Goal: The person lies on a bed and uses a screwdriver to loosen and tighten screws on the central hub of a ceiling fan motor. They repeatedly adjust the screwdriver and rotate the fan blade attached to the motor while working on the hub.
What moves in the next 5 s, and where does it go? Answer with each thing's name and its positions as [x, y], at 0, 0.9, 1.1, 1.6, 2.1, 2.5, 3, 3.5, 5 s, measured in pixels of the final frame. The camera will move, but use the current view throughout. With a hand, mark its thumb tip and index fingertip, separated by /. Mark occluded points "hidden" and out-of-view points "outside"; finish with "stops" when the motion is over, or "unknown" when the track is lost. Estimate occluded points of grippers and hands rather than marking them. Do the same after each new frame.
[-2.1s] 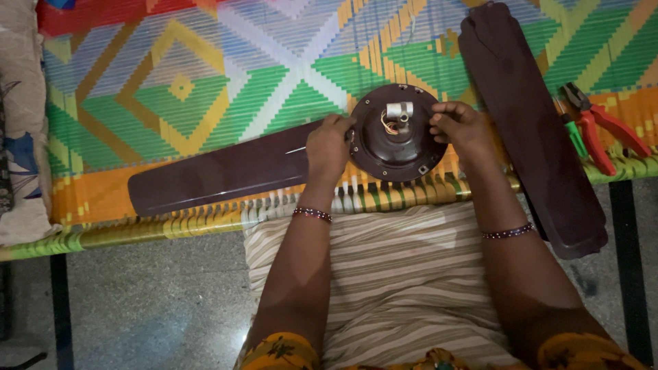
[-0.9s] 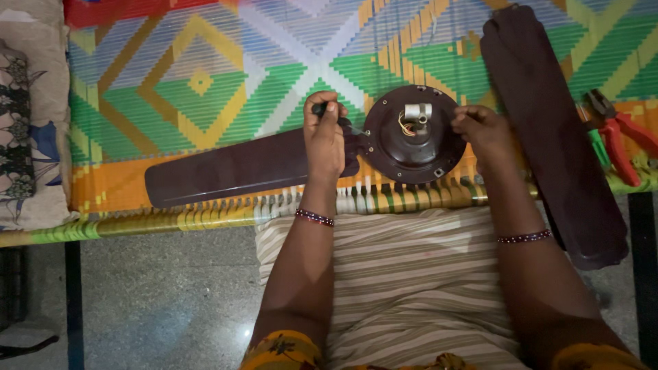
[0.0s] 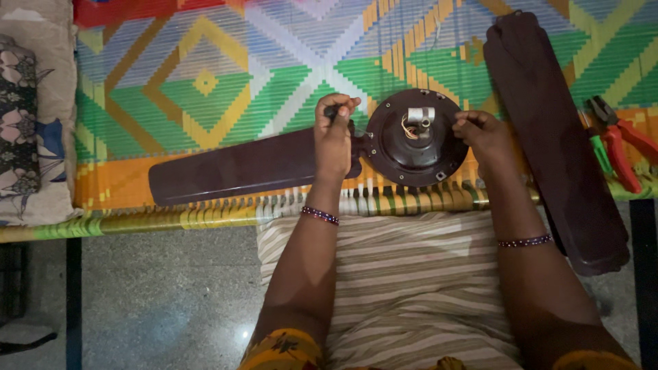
black-handled screwdriver: [335, 115] [341, 116] [343, 116] [339, 115] [404, 147] [506, 108] [490, 110] [487, 112] [482, 113]
left hand: [347, 107]/[345, 99] [354, 110]/[354, 102] [357, 110]/[357, 103] [350, 107]/[350, 99] [418, 137]/[424, 131] [364, 129]/[369, 117] [367, 135]/[371, 131] stops
right hand: [459, 122]/[458, 118] [456, 124]/[457, 119] [455, 124]/[456, 119] [457, 123]/[456, 117] [397, 162]/[402, 141] [498, 100]/[548, 83] [484, 104]/[524, 87] [482, 104]/[522, 87] [478, 106]/[514, 87]

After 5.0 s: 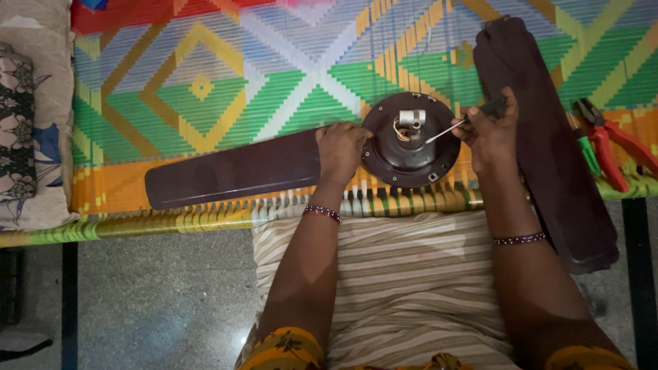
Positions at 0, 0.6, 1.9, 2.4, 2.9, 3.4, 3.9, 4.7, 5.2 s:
black-handled screwdriver: [475, 116] [475, 116] [350, 124] [315, 113] [324, 113] [334, 115] [352, 116] [361, 115] [361, 115]
left hand: [364, 138]/[369, 136] [359, 137]/[368, 132] [340, 107]/[335, 94] [300, 102]/[293, 91] [314, 102]/[309, 93] [327, 106]/[320, 94] [351, 111]/[344, 99] [366, 120]/[359, 105] [369, 120]/[361, 104]
right hand: [470, 109]/[505, 91] [470, 110]/[507, 93] [391, 155]/[391, 139] [376, 144]/[374, 136] [373, 143]/[372, 142] [372, 148]/[374, 128] [485, 123]/[491, 105] [448, 128]/[461, 110] [450, 127]/[462, 114]

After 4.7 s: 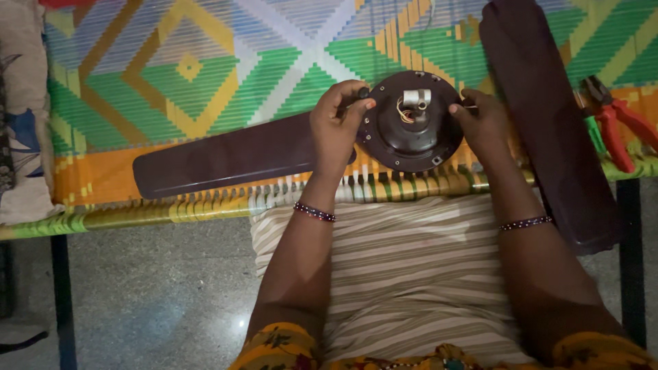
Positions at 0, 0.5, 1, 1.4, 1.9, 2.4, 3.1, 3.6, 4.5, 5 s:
black-handled screwdriver: [363, 95] [364, 95] [366, 97] [368, 97] [368, 98] [366, 96] [367, 100] [366, 107] [375, 125] [354, 68]
left hand: [368, 100]/[361, 84] [371, 100]/[364, 83] [375, 102]/[365, 85] [376, 103]/[367, 87] [376, 104]/[368, 88] [372, 101]/[366, 85] [368, 103]/[371, 87] [364, 107]/[382, 96] [377, 110]/[387, 106] [325, 93]/[330, 86]
right hand: [451, 108]/[465, 89] [453, 107]/[465, 94] [454, 105]/[467, 91] [454, 105]/[466, 91] [454, 106]/[467, 92] [454, 107]/[468, 93] [456, 109]/[467, 93] [456, 111]/[466, 96] [383, 119]/[385, 94] [407, 132]/[405, 120]

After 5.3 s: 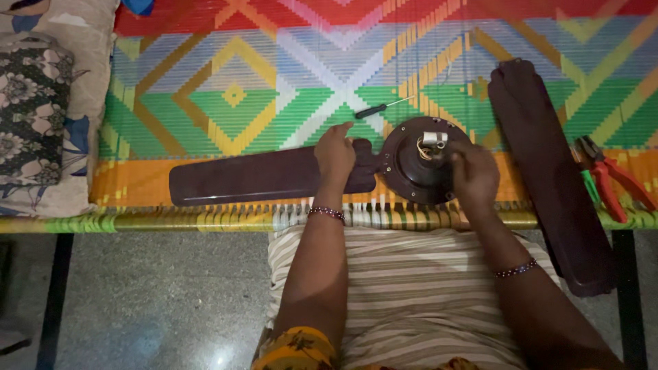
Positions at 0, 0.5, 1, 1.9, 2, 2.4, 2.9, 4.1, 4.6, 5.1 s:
round brown fan motor: [427, 159] [434, 162] [432, 162] [442, 177] [439, 176] [436, 171] [432, 166] [433, 163] stops
brown fan blade: [271, 176] [277, 177] [276, 178] [279, 199] [277, 196] [278, 188] [278, 178] stops
left hand: [348, 138]/[350, 124] [346, 153]/[345, 140] [341, 151]/[347, 143] [346, 161]/[348, 163] [345, 158]/[349, 160] [348, 144]/[346, 144] [357, 142]/[351, 140] [353, 131]/[347, 129] [356, 135]/[349, 133] [355, 135]/[349, 135]
right hand: [455, 156]/[455, 148] [479, 158]/[491, 154] [474, 162]/[470, 162] [485, 173]/[477, 175] [480, 169]/[472, 170] [476, 166]/[470, 162] [475, 162]/[472, 159] [476, 170]/[469, 169] [474, 161]/[471, 157] [476, 160]/[473, 158]

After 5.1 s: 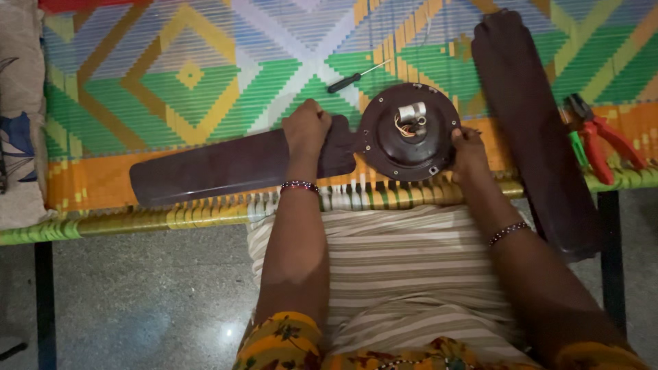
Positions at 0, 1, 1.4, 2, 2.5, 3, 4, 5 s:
left hand: [325, 112]/[318, 113] [325, 116]/[319, 115] [323, 113]/[316, 112] [362, 132]/[363, 132] [356, 122]/[353, 115] [356, 123]/[363, 108] [344, 129]/[359, 115] [351, 129]/[357, 122]
right hand: [455, 130]/[453, 127] [454, 132]/[451, 129] [453, 133]/[451, 131] [447, 139]/[456, 128] [470, 104]/[469, 100] [474, 92]/[472, 90] [452, 106]/[449, 103] [452, 108]/[447, 106]

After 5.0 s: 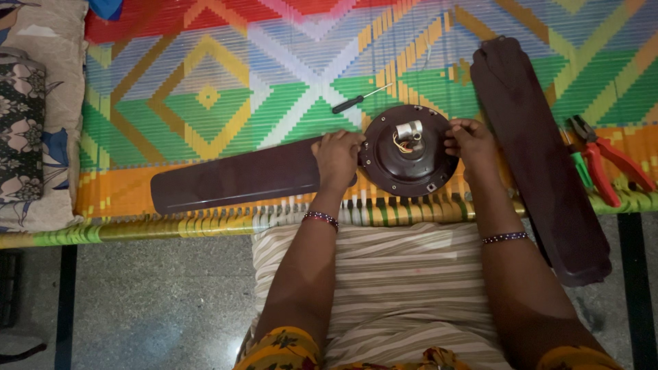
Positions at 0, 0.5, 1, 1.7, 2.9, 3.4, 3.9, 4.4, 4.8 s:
brown fan blade: [253, 175] [253, 175] [253, 175] [253, 175] [253, 199] [254, 214] stops
left hand: [355, 146]/[362, 139] [365, 148]/[365, 143] [362, 148]/[367, 139] [344, 136]/[352, 126] [303, 158]/[308, 156] [332, 149]/[333, 144] [372, 160]/[367, 151] [370, 157]/[369, 153] [333, 152]/[329, 152]

